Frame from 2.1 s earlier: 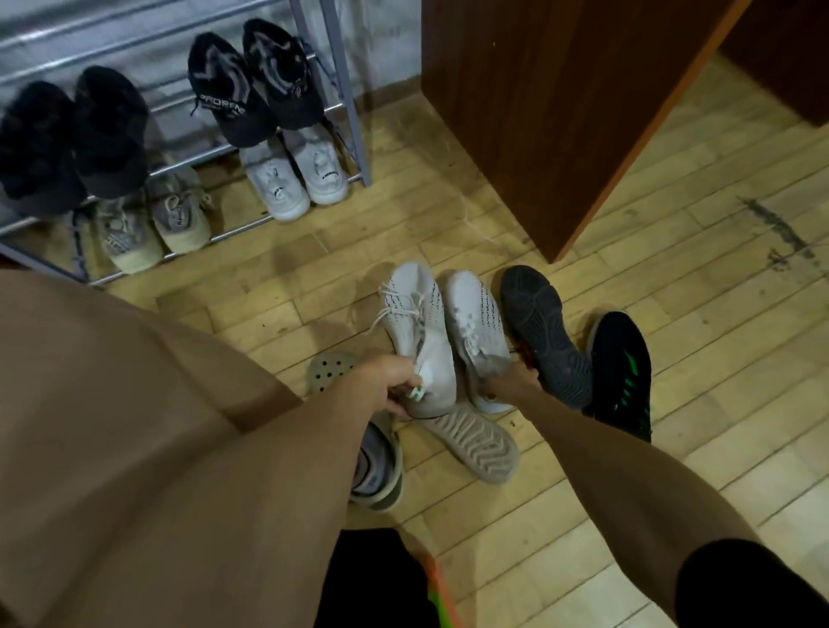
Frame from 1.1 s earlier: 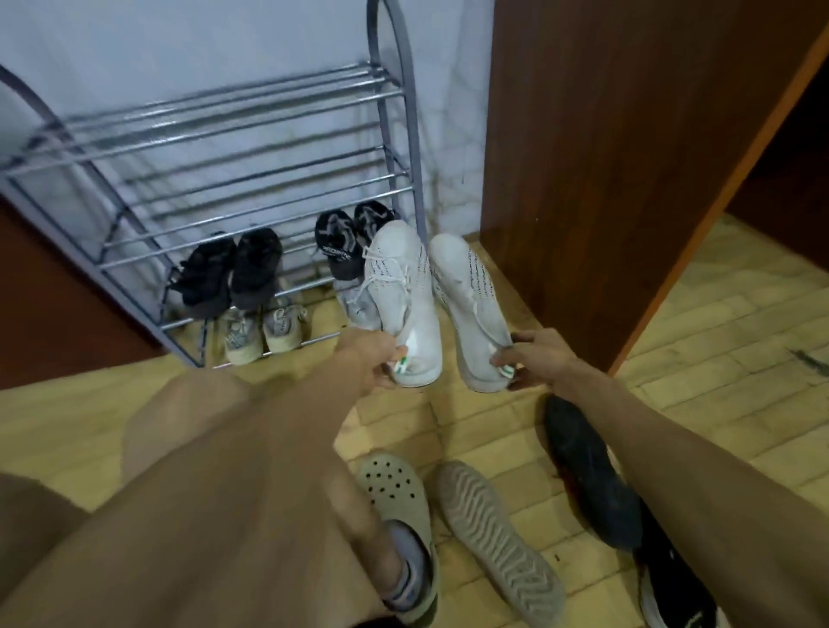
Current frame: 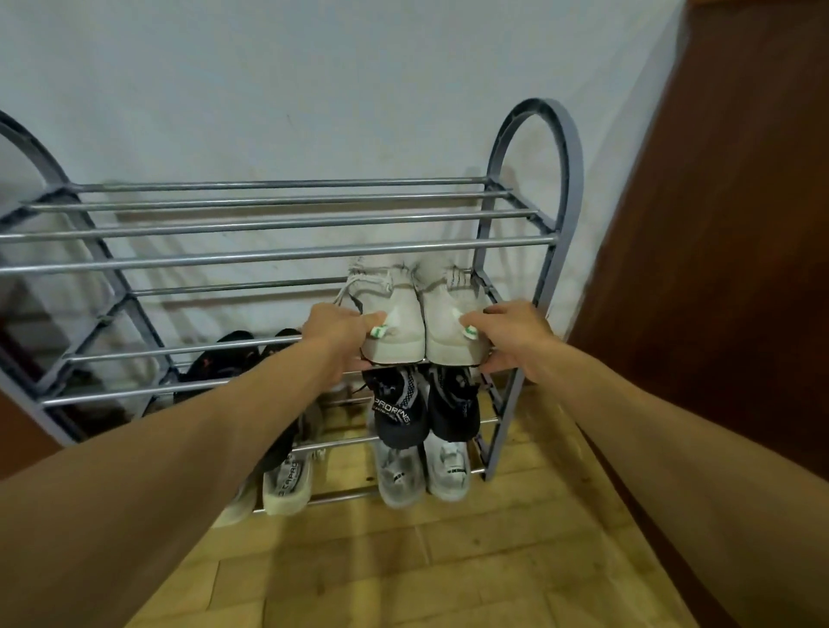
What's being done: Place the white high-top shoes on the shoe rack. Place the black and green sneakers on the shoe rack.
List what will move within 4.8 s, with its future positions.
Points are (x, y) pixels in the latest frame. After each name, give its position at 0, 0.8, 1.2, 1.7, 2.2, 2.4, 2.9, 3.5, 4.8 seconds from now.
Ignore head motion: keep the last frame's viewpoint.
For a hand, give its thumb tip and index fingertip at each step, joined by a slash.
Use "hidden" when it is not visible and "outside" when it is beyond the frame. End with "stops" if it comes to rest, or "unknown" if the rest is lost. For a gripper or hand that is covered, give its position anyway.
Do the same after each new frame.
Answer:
left hand: (389, 317)/(375, 326) (542, 478)/(525, 483) outside outside outside outside outside outside outside
right hand: (456, 321)/(471, 321) (597, 553)/(591, 539) outside outside outside outside outside outside outside

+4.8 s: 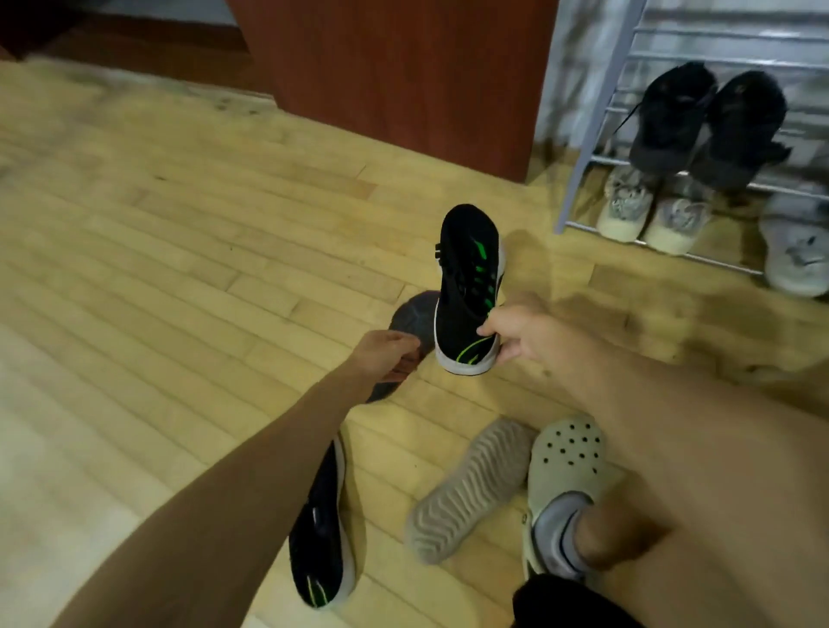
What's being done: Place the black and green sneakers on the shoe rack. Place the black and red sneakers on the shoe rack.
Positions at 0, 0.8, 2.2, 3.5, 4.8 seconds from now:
black and green sneaker (right): (468, 289) (436, 391) (730, 145) outside hidden
black and green sneaker (left): (320, 531) (309, 525) (677, 103) outside hidden
left hand: (417, 343)/(421, 349) (327, 564)/(305, 569) (567, 199)/(560, 173) (745, 5)/(725, 16) (399, 365)/(397, 347)
right hand: (477, 338)/(483, 324) (465, 429)/(468, 407) (760, 214)/(761, 206) outside (499, 353)/(502, 327)

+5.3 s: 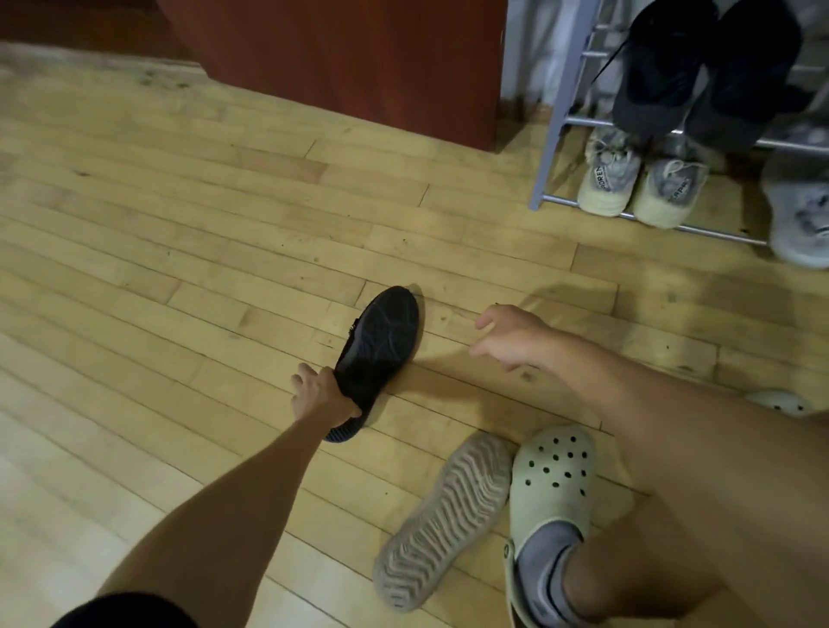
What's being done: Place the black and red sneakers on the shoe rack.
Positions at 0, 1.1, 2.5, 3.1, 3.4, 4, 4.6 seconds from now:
black and red sneaker (left): (374, 359) (438, 400) hidden outside outside outside outside
left hand: (356, 411)/(331, 380) (418, 452)/(401, 441) outside outside outside outside outside
right hand: (472, 348)/(473, 322) (474, 368)/(472, 358) unknown

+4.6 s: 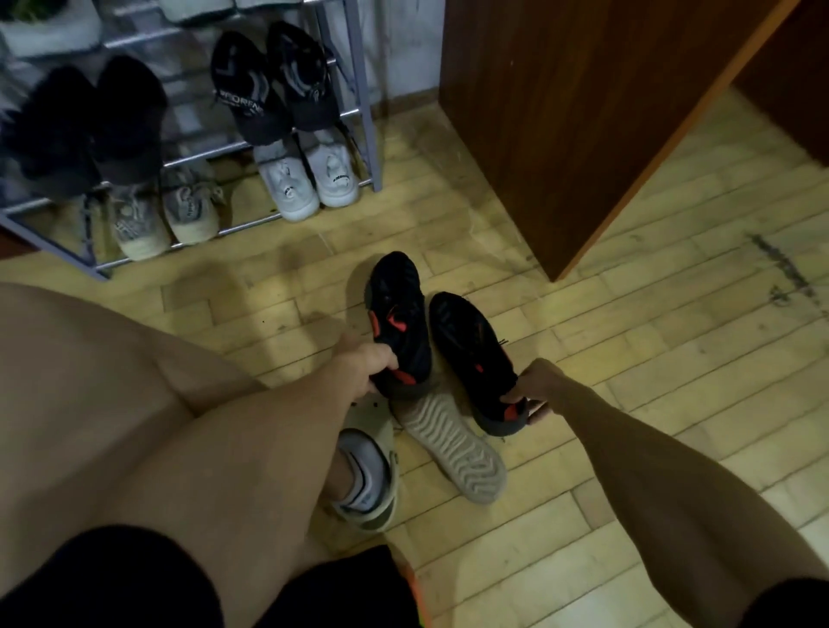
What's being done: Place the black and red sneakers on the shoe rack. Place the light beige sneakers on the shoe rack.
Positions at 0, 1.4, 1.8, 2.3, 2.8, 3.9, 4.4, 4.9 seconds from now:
black and red sneaker (right): (477, 361) outside outside outside outside hidden hidden hidden
black and red sneaker (left): (398, 322) outside outside outside outside hidden hidden hidden
light beige sneaker (right): (451, 443) (451, 443) (451, 443) (451, 443) (451, 443) (484, 352) (452, 354) (439, 330)
left hand: (394, 365)/(387, 356) outside outside outside (379, 201)/(373, 187) (418, 354)/(422, 347) (420, 346)/(425, 345) (426, 352)/(426, 355)
right hand: (503, 406)/(512, 399) outside outside outside (423, 198)/(432, 189) (480, 358)/(494, 344) (488, 360)/(507, 351) (455, 374)/(468, 364)

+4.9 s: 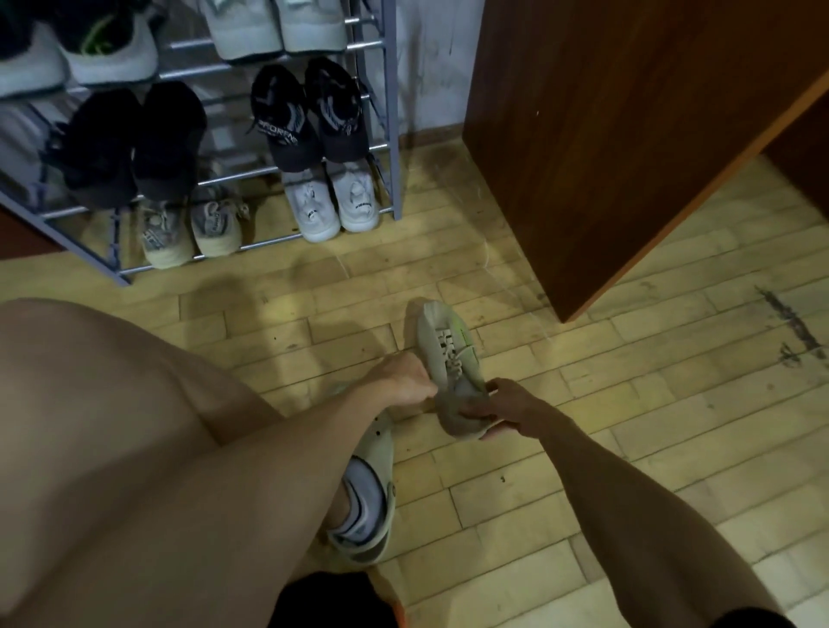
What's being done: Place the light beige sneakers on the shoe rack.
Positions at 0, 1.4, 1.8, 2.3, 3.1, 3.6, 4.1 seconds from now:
light beige sneaker (right): (449, 366) outside outside outside outside outside outside
light beige sneaker (left): hidden outside outside outside (63, 551) (91, 538) outside
left hand: (435, 388)/(435, 391) outside (66, 596)/(69, 585) (93, 602)/(91, 593) (14, 599)/(23, 583) (107, 584)/(104, 598) outside
right hand: (461, 411)/(474, 400) outside (31, 505)/(43, 478) (37, 496)/(61, 462) (85, 485)/(86, 451) (91, 489)/(105, 469) (32, 463)/(39, 447)

